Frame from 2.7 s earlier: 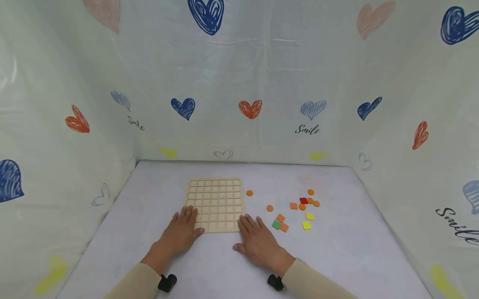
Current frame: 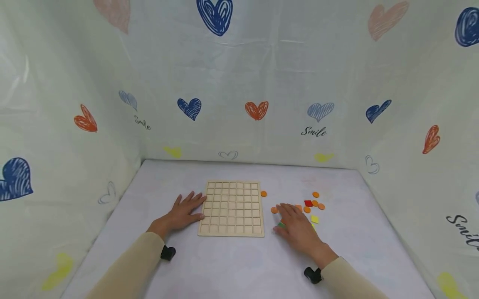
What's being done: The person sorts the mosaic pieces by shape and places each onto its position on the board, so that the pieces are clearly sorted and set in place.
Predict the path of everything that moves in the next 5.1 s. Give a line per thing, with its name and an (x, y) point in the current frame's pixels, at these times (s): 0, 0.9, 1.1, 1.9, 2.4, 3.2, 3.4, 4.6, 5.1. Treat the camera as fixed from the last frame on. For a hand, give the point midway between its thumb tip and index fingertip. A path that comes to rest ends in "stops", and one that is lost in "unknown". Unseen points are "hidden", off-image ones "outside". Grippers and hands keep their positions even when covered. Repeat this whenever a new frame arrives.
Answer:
orange round mosaic piece: (263, 194) (263, 194) (263, 194) (263, 191) (264, 191) (255, 182) (250, 181) (234, 181) (233, 183)
right hand: (274, 220) (265, 192) (264, 194) (262, 196) (263, 196) (255, 187) (249, 185) (232, 184) (230, 185)

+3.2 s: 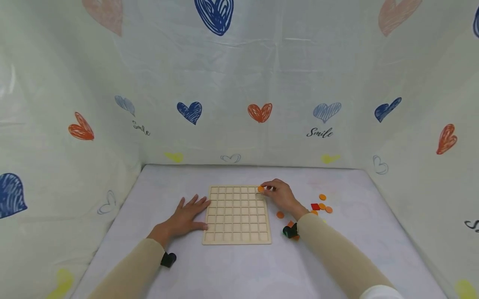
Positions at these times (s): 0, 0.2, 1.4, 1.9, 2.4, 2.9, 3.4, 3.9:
orange round mosaic piece: (260, 189) (255, 187) (238, 187) stops
right hand: (259, 191) (253, 190) (235, 188) (234, 190) (233, 190) (233, 190) (238, 186) (254, 191)

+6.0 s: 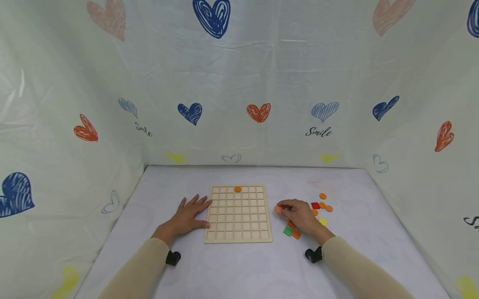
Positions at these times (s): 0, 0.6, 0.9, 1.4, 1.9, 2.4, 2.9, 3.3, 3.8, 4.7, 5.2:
light orange round mosaic piece: (278, 208) (272, 204) (269, 200) (261, 196) (255, 192) (250, 189) (242, 187) (239, 190) (238, 194) stops
right hand: (277, 211) (270, 205) (266, 202) (258, 198) (251, 194) (246, 191) (238, 189) (236, 192) stops

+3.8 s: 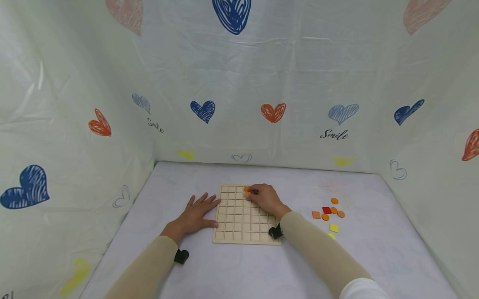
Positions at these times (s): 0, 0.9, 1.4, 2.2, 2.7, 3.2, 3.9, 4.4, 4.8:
right hand: (243, 195) (243, 196) (244, 195) (264, 194) (291, 199) (322, 203) (344, 214) (343, 217) (343, 218)

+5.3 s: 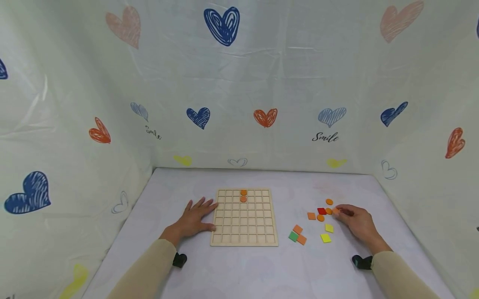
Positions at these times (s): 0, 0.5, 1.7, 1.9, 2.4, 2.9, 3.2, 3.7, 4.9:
light orange round mosaic piece: (336, 212) (328, 208) (299, 200) (294, 200) (278, 198) (265, 198) (258, 197) (252, 198) (245, 204)
right hand: (337, 214) (328, 208) (298, 202) (293, 201) (277, 200) (262, 199) (256, 199) (250, 200) (241, 205)

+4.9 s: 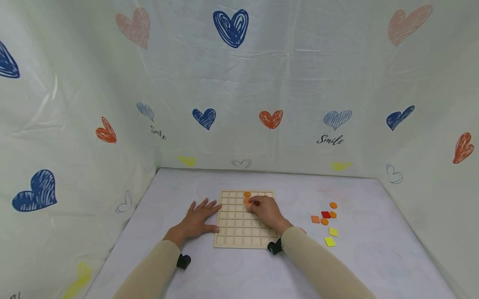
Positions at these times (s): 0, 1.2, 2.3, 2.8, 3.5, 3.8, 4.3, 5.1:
right hand: (245, 206) (244, 207) (264, 199) (277, 196) (289, 195) (297, 193) (318, 192) (336, 203)

